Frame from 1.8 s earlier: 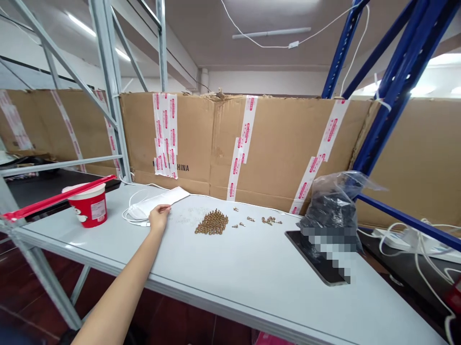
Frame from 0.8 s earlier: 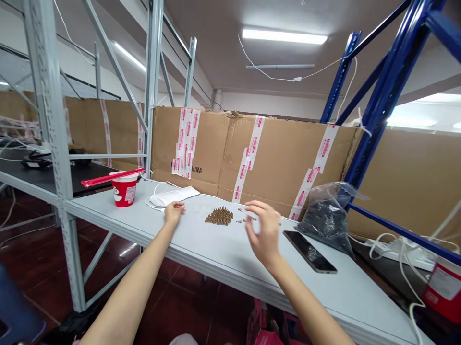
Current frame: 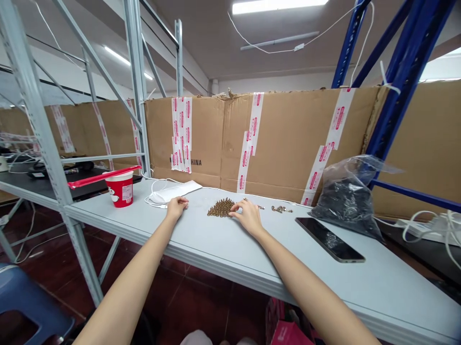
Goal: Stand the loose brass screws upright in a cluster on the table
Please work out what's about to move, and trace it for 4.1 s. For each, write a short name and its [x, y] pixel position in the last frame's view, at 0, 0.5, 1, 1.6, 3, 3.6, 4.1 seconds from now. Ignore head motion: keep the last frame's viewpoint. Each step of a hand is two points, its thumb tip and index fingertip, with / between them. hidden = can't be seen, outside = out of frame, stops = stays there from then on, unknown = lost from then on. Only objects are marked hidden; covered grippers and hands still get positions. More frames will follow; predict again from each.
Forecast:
small brass screw: [230, 214] [231, 216] [235, 206] [239, 199] [241, 199] stops
left hand: [189, 203]/[188, 202] [191, 203]/[189, 203] [204, 195]/[204, 194] [239, 195]/[238, 194] [246, 200]/[244, 198] stops
right hand: [230, 213]/[232, 213] [231, 215]/[232, 215] [237, 200]/[241, 202] [241, 198]/[244, 198] [244, 197]/[245, 198] stops

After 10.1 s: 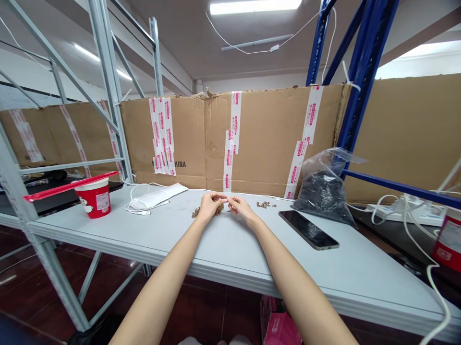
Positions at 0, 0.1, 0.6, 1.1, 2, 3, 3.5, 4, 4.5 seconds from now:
small brass screw: [228, 198] [228, 199] [227, 198] [227, 199] [227, 199] [228, 199] [228, 203] [241, 207] [231, 202]
left hand: [227, 199]/[227, 198] [227, 200]/[227, 198] [227, 199]/[227, 198] [227, 201]/[227, 198] [227, 200]/[227, 199] [227, 200]/[227, 198] [226, 202]/[226, 197] [191, 197]/[193, 195] [178, 207]/[180, 208]
right hand: [228, 196]/[228, 203] [228, 195]/[228, 203] [228, 196]/[228, 203] [228, 196]/[226, 205] [228, 196]/[227, 204] [228, 197]/[227, 203] [228, 200]/[228, 205] [244, 207]/[242, 205] [241, 211]/[231, 206]

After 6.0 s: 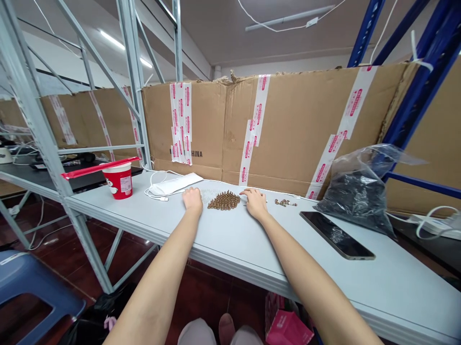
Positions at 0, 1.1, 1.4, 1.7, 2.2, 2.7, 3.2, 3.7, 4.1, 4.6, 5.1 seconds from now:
small brass screw: hidden hidden hidden hidden hidden hidden hidden [253, 195] [244, 191] [226, 195] [226, 196]
left hand: [197, 193]/[197, 194] [200, 194]/[198, 195] [202, 198]/[201, 198] [201, 198]/[201, 199] [203, 200]/[203, 200] [202, 197]/[201, 198] [202, 200]/[201, 200] [200, 198]/[200, 197] [209, 190]/[209, 191] [225, 194]/[224, 194] [227, 195]/[225, 196]
right hand: [250, 202]/[240, 195] [243, 198]/[241, 197] [240, 198]/[239, 198] [241, 198]/[240, 199] [251, 191]/[249, 193] [248, 193]/[244, 194] [246, 194]/[244, 194] [256, 194]/[254, 195] [245, 191]/[243, 192] [225, 197]/[226, 198] [227, 197]/[228, 200]

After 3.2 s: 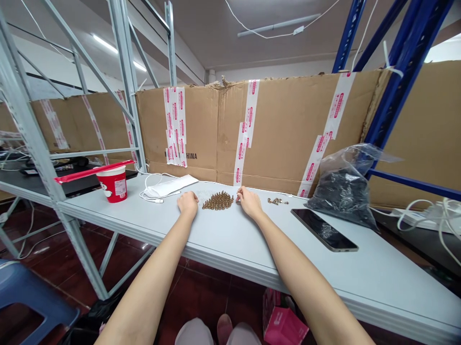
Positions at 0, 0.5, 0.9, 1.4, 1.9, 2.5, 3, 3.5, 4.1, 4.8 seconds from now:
small brass screw: hidden [246, 195] [238, 191] [220, 195] stops
left hand: [196, 201]/[196, 201] [195, 199]/[195, 199] [204, 191]/[204, 192] [218, 194]/[218, 195] [220, 195]/[219, 196] [220, 193]/[219, 193] stops
right hand: [239, 194]/[237, 194] [249, 194]/[248, 195] [238, 191]/[237, 192] [219, 197]/[220, 198] [220, 197]/[222, 200] [221, 195]/[223, 199] [220, 194]/[223, 198] [221, 194]/[223, 197] [220, 196]/[222, 193] [220, 194]/[218, 195]

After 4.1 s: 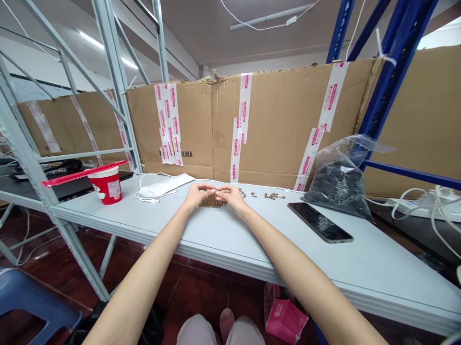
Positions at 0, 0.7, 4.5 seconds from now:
right hand: [215, 193]/[218, 190] [216, 191]/[214, 192] [217, 188]/[219, 200]

